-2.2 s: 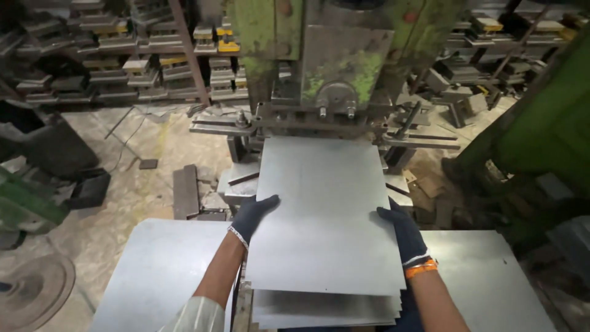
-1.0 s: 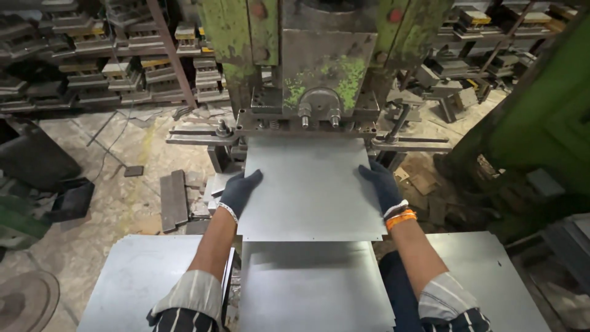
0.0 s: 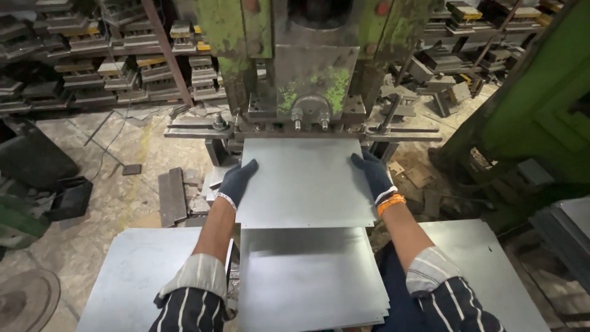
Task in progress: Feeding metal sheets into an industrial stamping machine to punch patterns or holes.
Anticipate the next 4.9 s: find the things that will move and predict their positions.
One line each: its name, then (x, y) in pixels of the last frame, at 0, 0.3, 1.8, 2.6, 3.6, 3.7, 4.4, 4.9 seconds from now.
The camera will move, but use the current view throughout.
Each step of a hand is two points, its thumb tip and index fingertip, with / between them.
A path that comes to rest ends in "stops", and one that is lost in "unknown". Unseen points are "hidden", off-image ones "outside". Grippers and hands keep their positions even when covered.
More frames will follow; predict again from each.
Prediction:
grey metal sheet: (303, 170) (303, 212) (317, 256) stops
grey metal sheet: (149, 290) (149, 290) (159, 309) (296, 220) (312, 171) stops
left hand: (263, 159)/(247, 162) (254, 219)/(241, 202) (194, 270)/(172, 262) (249, 220)/(241, 219) (270, 164)/(259, 165) stops
right hand: (349, 156)/(356, 149) (349, 198)/(356, 187) (221, 272)/(218, 269) (347, 221)/(354, 205) (353, 159)/(361, 154) (353, 160)/(361, 154) (356, 156)/(362, 153) (358, 155)/(362, 153)

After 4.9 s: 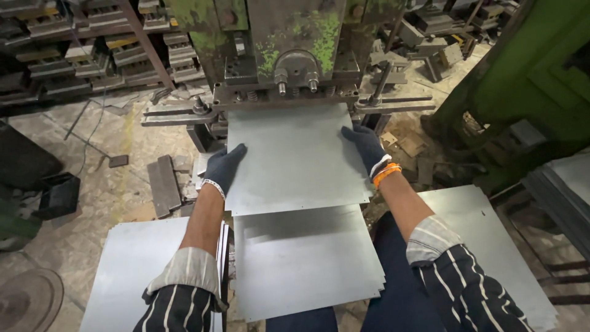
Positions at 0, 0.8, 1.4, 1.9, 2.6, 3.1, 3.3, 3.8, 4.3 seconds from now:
grey metal sheet: (293, 148) (291, 157) (294, 235) (295, 237) (289, 242) (302, 253) stops
grey metal sheet: (150, 284) (150, 284) (150, 284) (150, 284) (150, 284) (146, 322) (149, 311) (153, 304) (277, 248)
left hand: (247, 145)/(237, 147) (250, 152)/(234, 150) (245, 237)/(228, 224) (217, 213)/(204, 209) (240, 229)/(234, 231) (121, 262)/(91, 260) (156, 287)/(124, 288) (150, 272)/(135, 272) (217, 258)/(209, 252)
right hand: (340, 129)/(345, 126) (336, 134)/(343, 127) (344, 196)/(354, 207) (287, 214)/(301, 194) (265, 224)/(269, 206) (202, 260)/(214, 254) (208, 276)/(206, 287) (185, 272)/(194, 273) (335, 212)/(331, 204)

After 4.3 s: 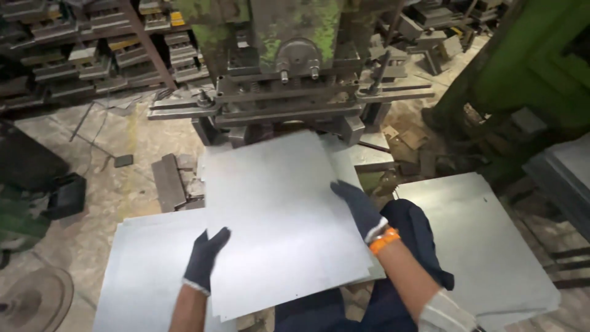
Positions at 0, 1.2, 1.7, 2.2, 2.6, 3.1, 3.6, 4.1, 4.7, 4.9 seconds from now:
grey metal sheet: (281, 221) (298, 139) (298, 140) (299, 138) (296, 138) (296, 137) (296, 139) (309, 217) (298, 215) (298, 215)
left hand: (224, 235)/(216, 232) (253, 133)/(244, 138) (249, 132)/(243, 138) (251, 130)/(243, 138) (249, 131)/(241, 137) (246, 129)/(239, 135) (250, 126)/(242, 132) (253, 220)/(248, 216) (196, 208)/(193, 202) (149, 219)/(150, 213)
right hand: (337, 188)/(334, 183) (344, 119)/(349, 117) (343, 118)/(347, 116) (343, 118)/(348, 116) (340, 117)/(345, 116) (340, 117)/(346, 117) (340, 117)/(346, 113) (354, 178)/(355, 176) (279, 188)/(280, 187) (212, 230)/(217, 223)

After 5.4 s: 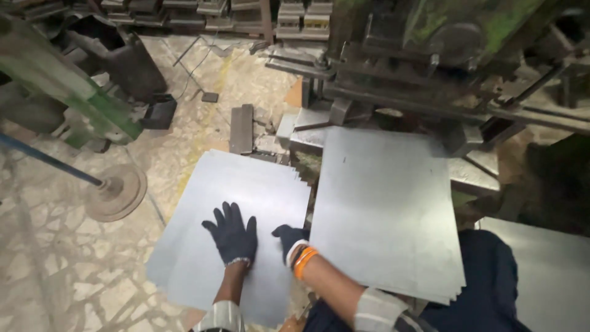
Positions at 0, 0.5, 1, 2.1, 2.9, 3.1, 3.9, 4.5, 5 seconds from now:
grey metal sheet: (232, 231) (299, 209) (440, 194) (453, 146) (452, 146) (451, 143) (458, 153) (416, 229) (448, 258)
left hand: (250, 219)/(231, 207) (219, 169)/(216, 175) (340, 164)/(331, 159) (374, 124)/(353, 124) (375, 124)/(357, 124) (376, 122)/(356, 121) (383, 132)/(358, 125) (340, 206)/(328, 193) (259, 190)/(256, 180)
right hand: (270, 232)/(282, 231) (326, 174)/(334, 169) (484, 192)/(502, 176) (477, 137)/(482, 133) (476, 141)/(478, 141) (475, 140)/(478, 142) (475, 145)/(483, 138) (450, 203)/(457, 211) (293, 217)/(296, 210)

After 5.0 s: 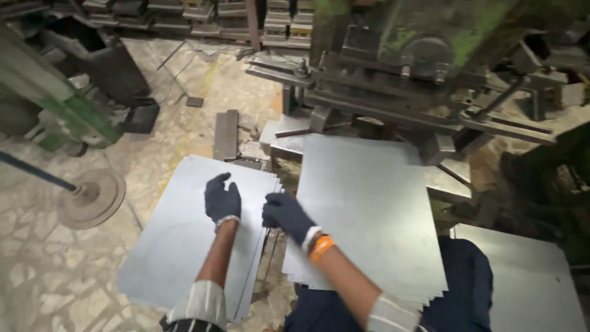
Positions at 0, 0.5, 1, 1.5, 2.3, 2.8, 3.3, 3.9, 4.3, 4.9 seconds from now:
grey metal sheet: (201, 235) (203, 232) (216, 219) (337, 207) (396, 156) (393, 138) (392, 139) (394, 138) (392, 138) (392, 142)
left hand: (231, 185)/(228, 175) (234, 221)/(209, 209) (223, 195)/(209, 189) (287, 202)/(279, 184) (334, 139)/(318, 131) (337, 127)/(325, 121) (336, 128)/(326, 122) (338, 119)/(324, 120) (337, 119)/(321, 123) (338, 121)/(319, 121)
right hand: (265, 209)/(268, 203) (268, 234)/(258, 240) (239, 205)/(261, 204) (388, 194)/(394, 196) (440, 160)/(445, 151) (436, 139)/(442, 135) (436, 140)/(442, 136) (432, 135)/(436, 135) (433, 137)/(438, 137) (432, 133)/(437, 131)

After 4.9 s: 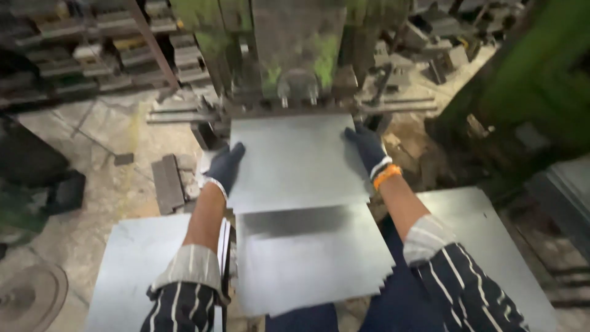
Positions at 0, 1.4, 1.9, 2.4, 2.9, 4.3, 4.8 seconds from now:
grey metal sheet: (297, 155) (309, 237) (311, 238) (310, 235) (360, 264) (488, 267) (485, 264)
stack of grey metal sheets: hidden (309, 241) (311, 243) (310, 238) (363, 267) (489, 269) (486, 266)
left hand: (248, 146)/(234, 149) (274, 232)/(239, 215) (264, 215)/(236, 199) (265, 215)/(243, 210) (299, 234)/(292, 228) (452, 278)/(417, 270) (476, 283)/(424, 269)
right hand: (341, 131)/(347, 127) (339, 212)/(361, 204) (340, 205)/(359, 190) (348, 206)/(357, 197) (411, 233)/(412, 237) (509, 269)/(548, 270) (507, 274)/(543, 271)

